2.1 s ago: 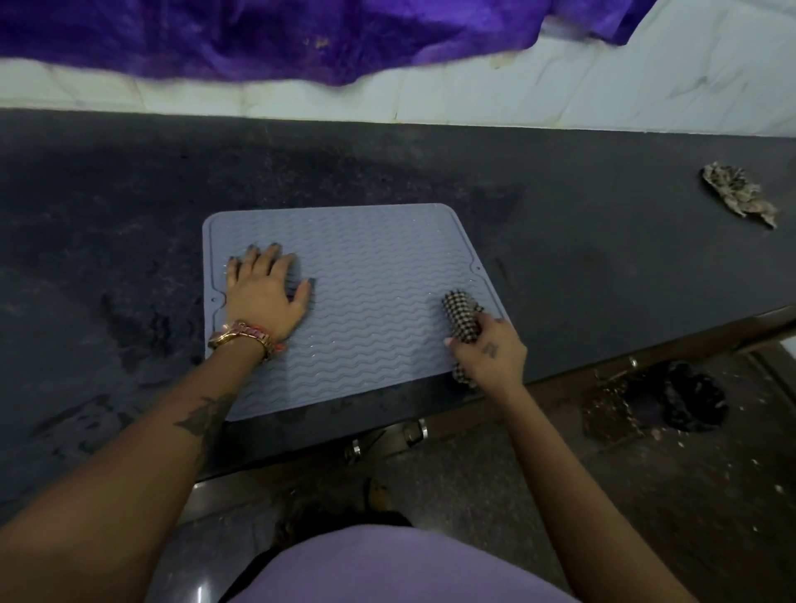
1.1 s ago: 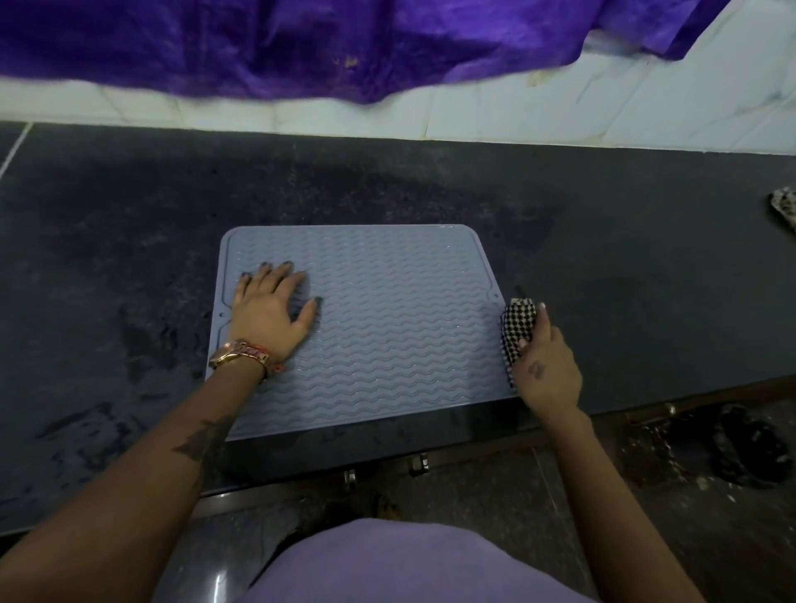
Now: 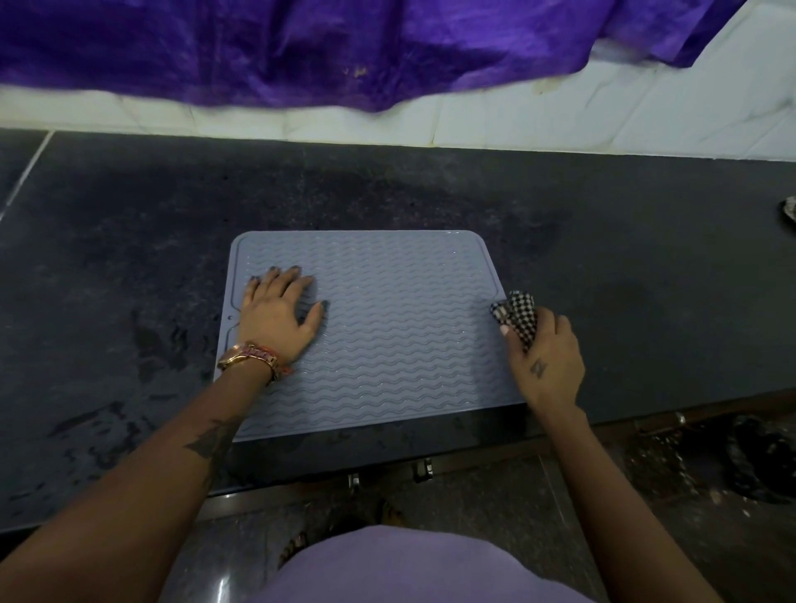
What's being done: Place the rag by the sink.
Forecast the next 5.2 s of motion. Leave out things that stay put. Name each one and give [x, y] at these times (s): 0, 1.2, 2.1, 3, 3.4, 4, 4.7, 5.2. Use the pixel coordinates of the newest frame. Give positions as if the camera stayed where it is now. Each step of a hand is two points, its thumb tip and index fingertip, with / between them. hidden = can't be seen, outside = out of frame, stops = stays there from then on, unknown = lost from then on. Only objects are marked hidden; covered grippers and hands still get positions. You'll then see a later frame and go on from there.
black-and-white checkered rag: [520, 323] [460, 315] [412, 339] [347, 342] [332, 347] [290, 353] [228, 375] [300, 359]
left hand: [321, 302]/[306, 276] [322, 302]/[307, 276] [320, 301]/[307, 276] [319, 301]/[306, 275] [315, 300]/[307, 274] [237, 306]/[241, 289] [223, 284]/[233, 271] [261, 276]/[273, 267]
right hand: [507, 328]/[533, 315] [451, 321]/[476, 301] [401, 351]/[424, 320] [340, 356]/[360, 319] [317, 370]/[334, 331] [275, 374]/[285, 330] [217, 374]/[230, 334] [295, 365]/[306, 320]

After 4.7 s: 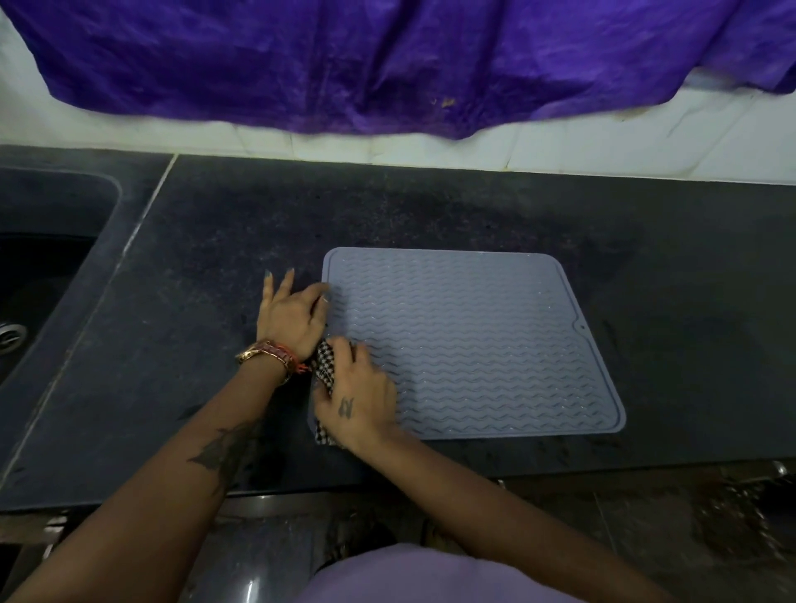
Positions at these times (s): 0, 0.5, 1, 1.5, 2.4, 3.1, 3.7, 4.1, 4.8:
black-and-white checkered rag: [327, 379] [390, 370] [525, 370] [600, 358] [389, 316] [557, 309] [347, 278] [484, 283] [413, 278]
left hand: [323, 294]/[326, 283] [357, 289]/[363, 281] [369, 300]/[364, 286] [368, 300]/[364, 282] [368, 297]/[351, 273] [381, 302]/[346, 268] [365, 286]/[331, 262] [381, 297]/[343, 266] [379, 292]/[345, 264]
right hand: [318, 377]/[330, 341] [385, 375]/[396, 332] [517, 373]/[534, 340] [587, 357]/[616, 336] [386, 318]/[400, 289] [545, 304]/[573, 299] [343, 287]/[353, 261] [475, 284]/[497, 263] [405, 273]/[419, 252]

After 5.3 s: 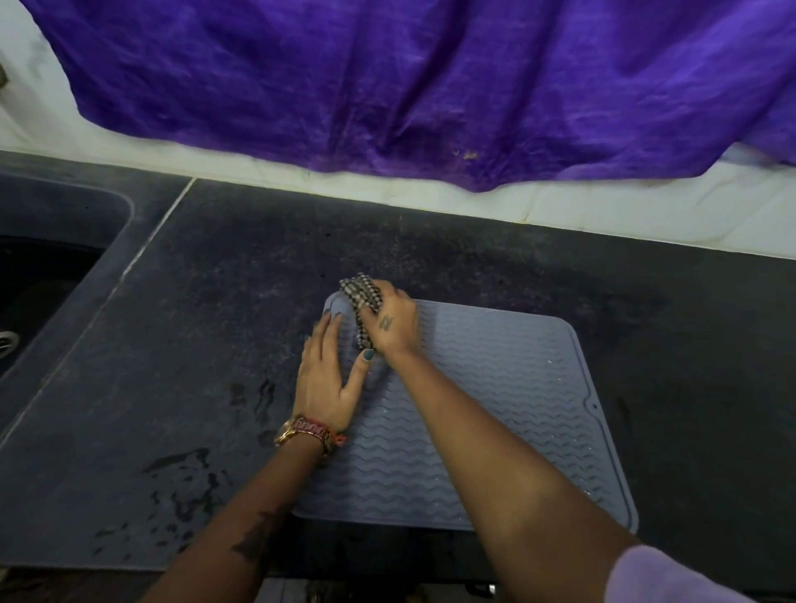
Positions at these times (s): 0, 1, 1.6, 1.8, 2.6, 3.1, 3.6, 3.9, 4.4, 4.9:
black-and-white checkered rag: [363, 303] [576, 339] [604, 357] [578, 332] [554, 316] [475, 317] [589, 315] [548, 314] [540, 314] [532, 312]
left hand: [367, 347]/[339, 311] [375, 352]/[345, 320] [382, 357]/[349, 326] [384, 359]/[354, 329] [386, 360]/[357, 330] [386, 361]/[356, 330] [386, 360]/[357, 331] [385, 360]/[357, 332] [385, 360]/[357, 330] [393, 369]/[370, 326]
right hand: [361, 305]/[373, 282] [574, 338]/[596, 335] [597, 330]/[582, 334] [571, 325]/[592, 314] [566, 321]/[563, 304] [479, 299]/[468, 300] [589, 316]/[599, 303] [562, 327]/[547, 309] [557, 329]/[533, 309] [546, 326]/[530, 304]

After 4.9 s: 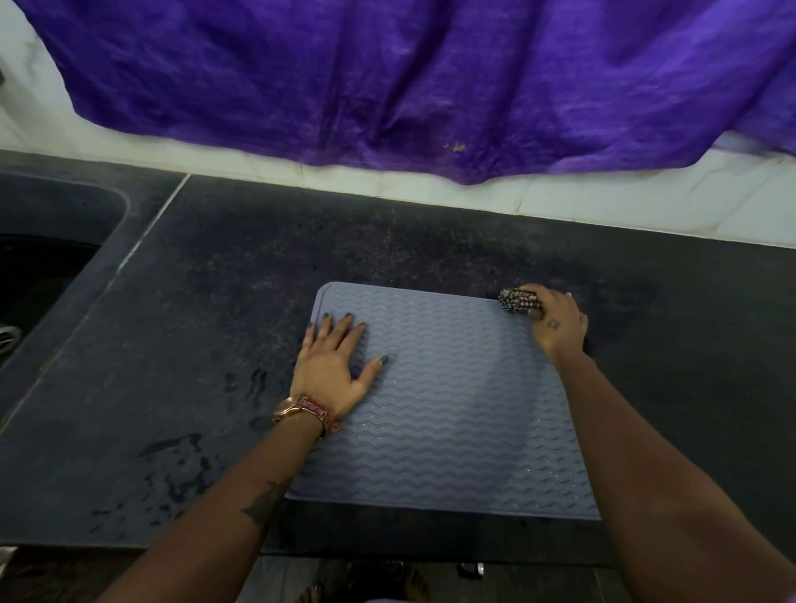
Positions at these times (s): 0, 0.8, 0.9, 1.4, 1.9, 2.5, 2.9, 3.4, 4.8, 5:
black-and-white checkered rag: [522, 301] [468, 300] [452, 294] [389, 293] [339, 291] [344, 319] [342, 349] [322, 391] [363, 513] [384, 514]
left hand: [381, 356]/[360, 315] [382, 354]/[363, 319] [380, 353]/[362, 318] [379, 350]/[361, 316] [373, 347]/[350, 308] [352, 333]/[327, 296] [308, 339]/[300, 311] [285, 364]/[278, 335] [344, 373]/[335, 334] [355, 375]/[344, 339]
right hand: [536, 314]/[521, 294] [484, 314]/[468, 287] [469, 310]/[455, 284] [410, 300]/[395, 275] [353, 295]/[340, 272] [358, 322]/[339, 294] [358, 359]/[334, 329] [348, 392]/[317, 367] [400, 498]/[372, 481] [419, 508]/[392, 486]

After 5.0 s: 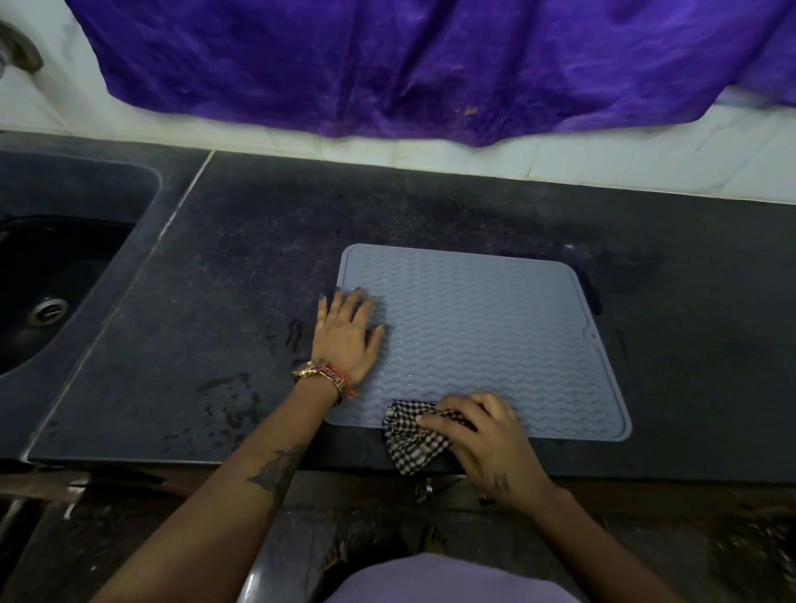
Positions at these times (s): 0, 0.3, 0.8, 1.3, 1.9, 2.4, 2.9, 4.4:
black-and-white checkered rag: [417, 434] [430, 433] [434, 384] [434, 344] [433, 313] [434, 284] [435, 272] [463, 275]
right hand: [447, 427]/[422, 411] [462, 427]/[437, 408] [461, 391]/[442, 367] [459, 347]/[442, 326] [457, 317]/[437, 295] [464, 286]/[440, 267] [464, 270]/[441, 253] [491, 281]/[467, 262]

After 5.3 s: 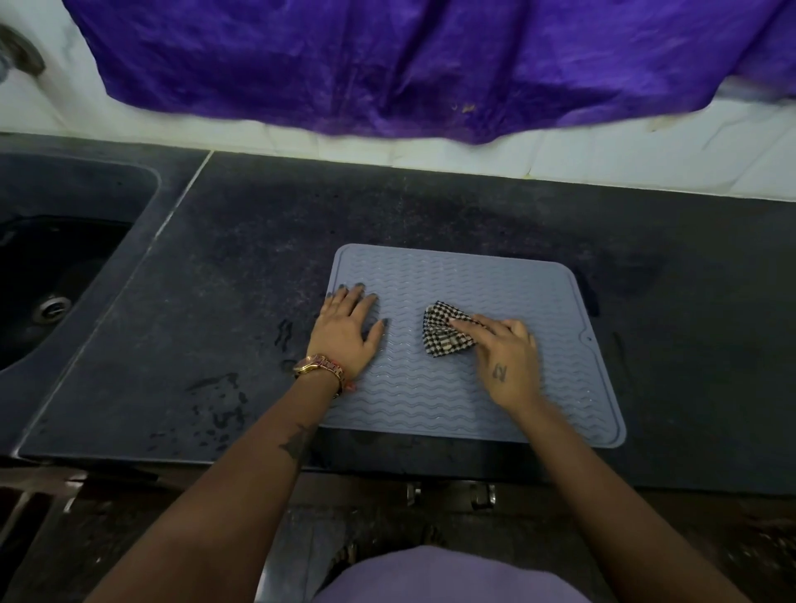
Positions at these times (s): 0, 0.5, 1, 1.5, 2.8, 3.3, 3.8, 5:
black-and-white checkered rag: [449, 328] [450, 357] [447, 388] [447, 415] [485, 399] [490, 373] [487, 337] [489, 280]
right hand: [476, 341]/[456, 318] [479, 378]/[457, 351] [481, 396]/[457, 375] [485, 420]/[457, 398] [485, 417]/[481, 383] [503, 393]/[495, 360] [505, 344]/[491, 314] [512, 287]/[485, 263]

